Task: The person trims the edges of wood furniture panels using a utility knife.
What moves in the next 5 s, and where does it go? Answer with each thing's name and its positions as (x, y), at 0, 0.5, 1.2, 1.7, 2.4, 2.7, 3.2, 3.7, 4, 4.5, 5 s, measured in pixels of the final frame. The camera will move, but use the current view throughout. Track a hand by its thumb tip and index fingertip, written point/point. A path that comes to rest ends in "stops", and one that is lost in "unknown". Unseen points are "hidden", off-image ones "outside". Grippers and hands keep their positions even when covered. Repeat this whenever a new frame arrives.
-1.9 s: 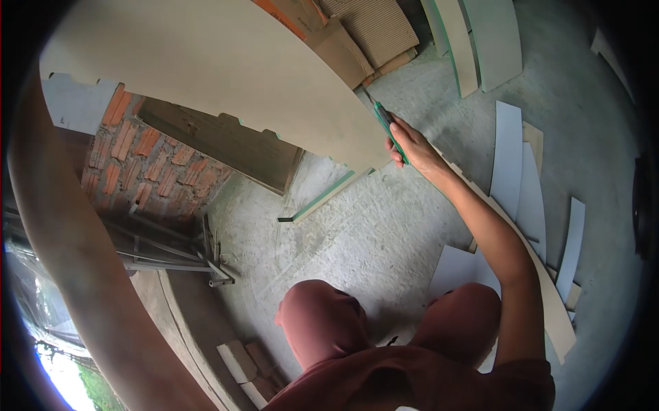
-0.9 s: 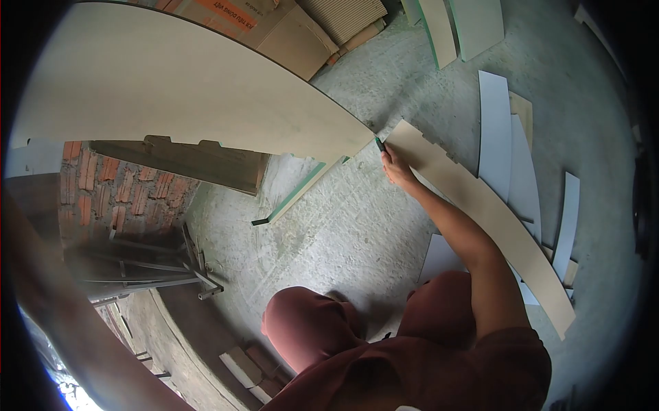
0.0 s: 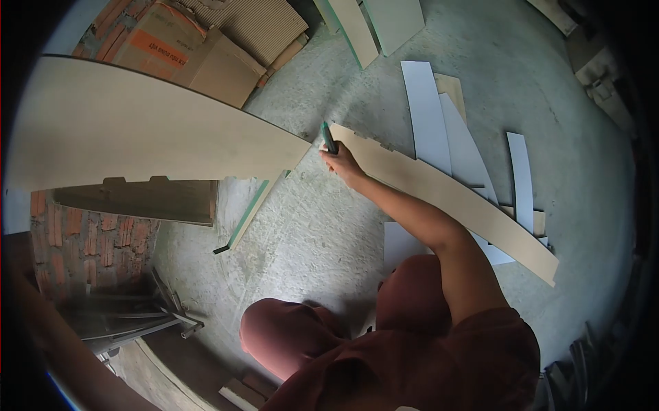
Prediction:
green and black utility knife: (328, 139) (242, 102) (390, 1) (497, 129) (516, 172) (508, 172) (521, 219) (483, 228) (480, 227) (482, 248) (513, 230)
long notched beige wood panel with narrow side arm: (154, 128) (107, 180) (190, 117) (518, 105) (465, 199) (465, 197) (455, 196) (450, 193) (462, 195) stops
right hand: (318, 151)/(323, 149) (223, 132)/(239, 107) (325, 12)/outside unknown

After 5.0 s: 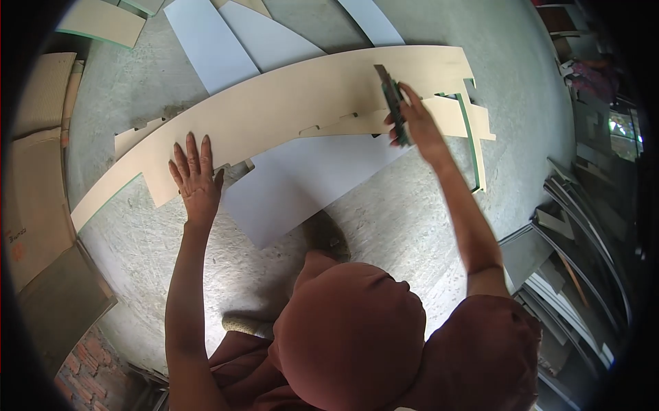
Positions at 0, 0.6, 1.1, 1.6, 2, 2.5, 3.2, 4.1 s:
green and black utility knife: (393, 105) (322, 51) (340, 43) (395, 40) (426, 40) (452, 46) (473, 52) (479, 98)
long notched beige wood panel with narrow side arm: (288, 103) (269, 108) (269, 108) (269, 108) (272, 107) (277, 104) (287, 101) (290, 101)
right hand: (401, 99)/(400, 86) (340, 50)/(328, 45) (365, 39)/(355, 38) (415, 41)/(403, 34) (441, 41)/(430, 35) (463, 47)/(451, 42) (483, 52)/(480, 50) (482, 103)/(482, 99)

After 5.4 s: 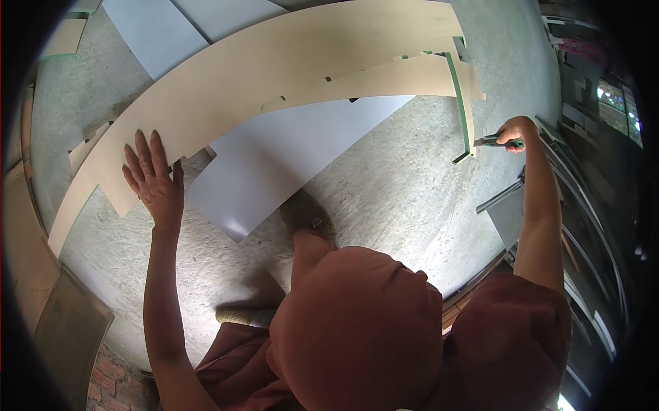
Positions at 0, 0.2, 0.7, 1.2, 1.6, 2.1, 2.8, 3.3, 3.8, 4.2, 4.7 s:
green and black utility knife: (496, 141) (498, 136) (495, 146) (471, 68) (470, 69) (475, 90) (479, 124) (477, 157) (295, 98) (189, 137) (142, 188)
long notched beige wood panel with narrow side arm: hidden hidden hidden (248, 71) (248, 72) (247, 73) (248, 72) (214, 91) (210, 93) (191, 103) (167, 121)
right hand: (501, 144)/(497, 143) (502, 141)/(498, 139) (495, 151)/(498, 151) (483, 76)/(478, 70) (480, 73)/(476, 69) (487, 97)/(482, 92) (487, 134)/(483, 130) (483, 159)/(486, 161) (329, 89)/(300, 82) (225, 131)/(189, 122) (154, 181)/(133, 178)

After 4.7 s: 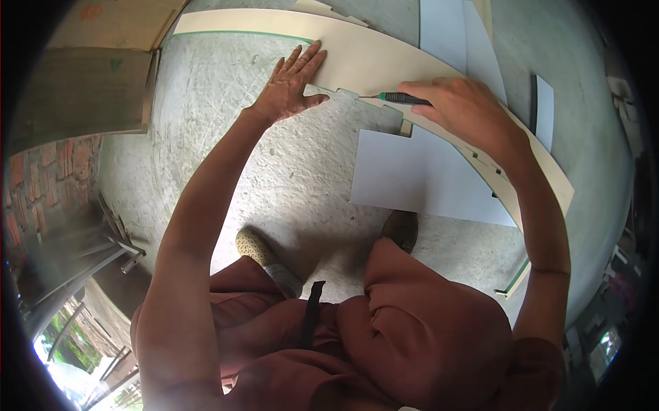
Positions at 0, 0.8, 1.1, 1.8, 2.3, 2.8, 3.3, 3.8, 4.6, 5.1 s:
green and black utility knife: (402, 99) (343, 90) (329, 90) (338, 85) (351, 95) (364, 108) (365, 98) (375, 103) (387, 111) (386, 111)
long notched beige wood panel with narrow side arm: (424, 86) (421, 100) (416, 100) (421, 97) (430, 101) (436, 107) (434, 113) (435, 115) (426, 113) (425, 114)
left hand: (320, 97)/(324, 51) (297, 92)/(303, 55) (310, 89)/(304, 61) (318, 76)/(306, 54) (322, 83)/(304, 51) (324, 87)/(316, 55) (333, 92)/(331, 63) stops
right hand: (419, 109)/(404, 87) (365, 77)/(343, 76) (347, 82)/(340, 87) (355, 80)/(360, 76) (362, 87)/(374, 80) (381, 96)/(393, 98) (378, 92)/(385, 90) (389, 95)/(397, 92) (404, 109)/(399, 106) (402, 100)/(407, 102)

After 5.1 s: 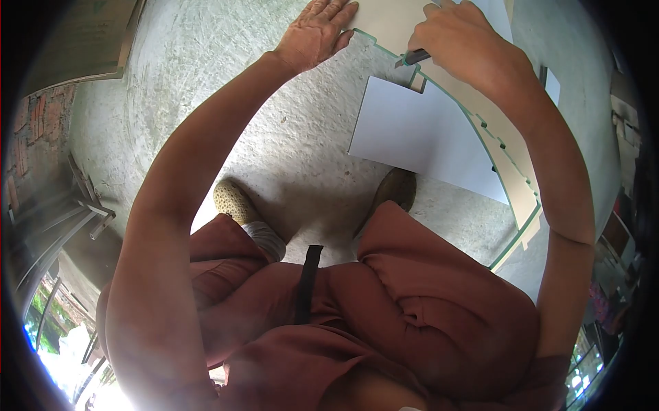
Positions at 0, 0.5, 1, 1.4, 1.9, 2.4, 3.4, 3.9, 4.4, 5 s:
green and black utility knife: (416, 57) (420, 53) (419, 54) (427, 57) (425, 64) (435, 77) (468, 99) (477, 103) (493, 121) (502, 122)
long notched beige wood panel with narrow side arm: (446, 73) (446, 74) (446, 75) (447, 76) (445, 63) (442, 50) hidden hidden (453, 62) (458, 64)
right hand: (437, 49)/(439, 53) (436, 50)/(442, 53) (439, 50)/(447, 54) (444, 54)/(455, 54) (448, 59)/(440, 58) (458, 82)/(439, 67) (491, 109)/(476, 93) (497, 115)/(480, 96) (510, 130)/(494, 112) (511, 126)/(503, 118)

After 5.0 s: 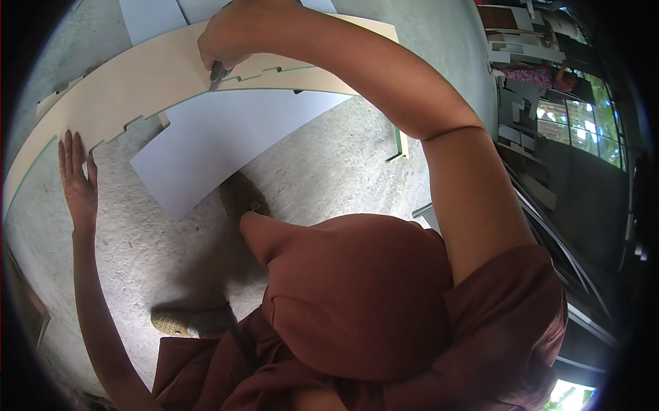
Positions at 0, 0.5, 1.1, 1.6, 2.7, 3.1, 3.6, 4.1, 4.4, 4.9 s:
green and black utility knife: (218, 72) (242, 54) (236, 63) (232, 67) (243, 52) (243, 59) (253, 61) (280, 55) (284, 54) (277, 54)
left hand: (87, 154)/(78, 130) (87, 157)/(64, 137) (83, 151)/(65, 130) stops
right hand: (225, 64)/(220, 65) (257, 46)/(249, 48) (246, 58)/(243, 46) (242, 56)/(244, 51) (257, 45)/(265, 28) (259, 53)/(257, 48) (270, 58)/(267, 56) (299, 53)/(295, 50) (307, 52)/(289, 47) (298, 49)/(282, 48)

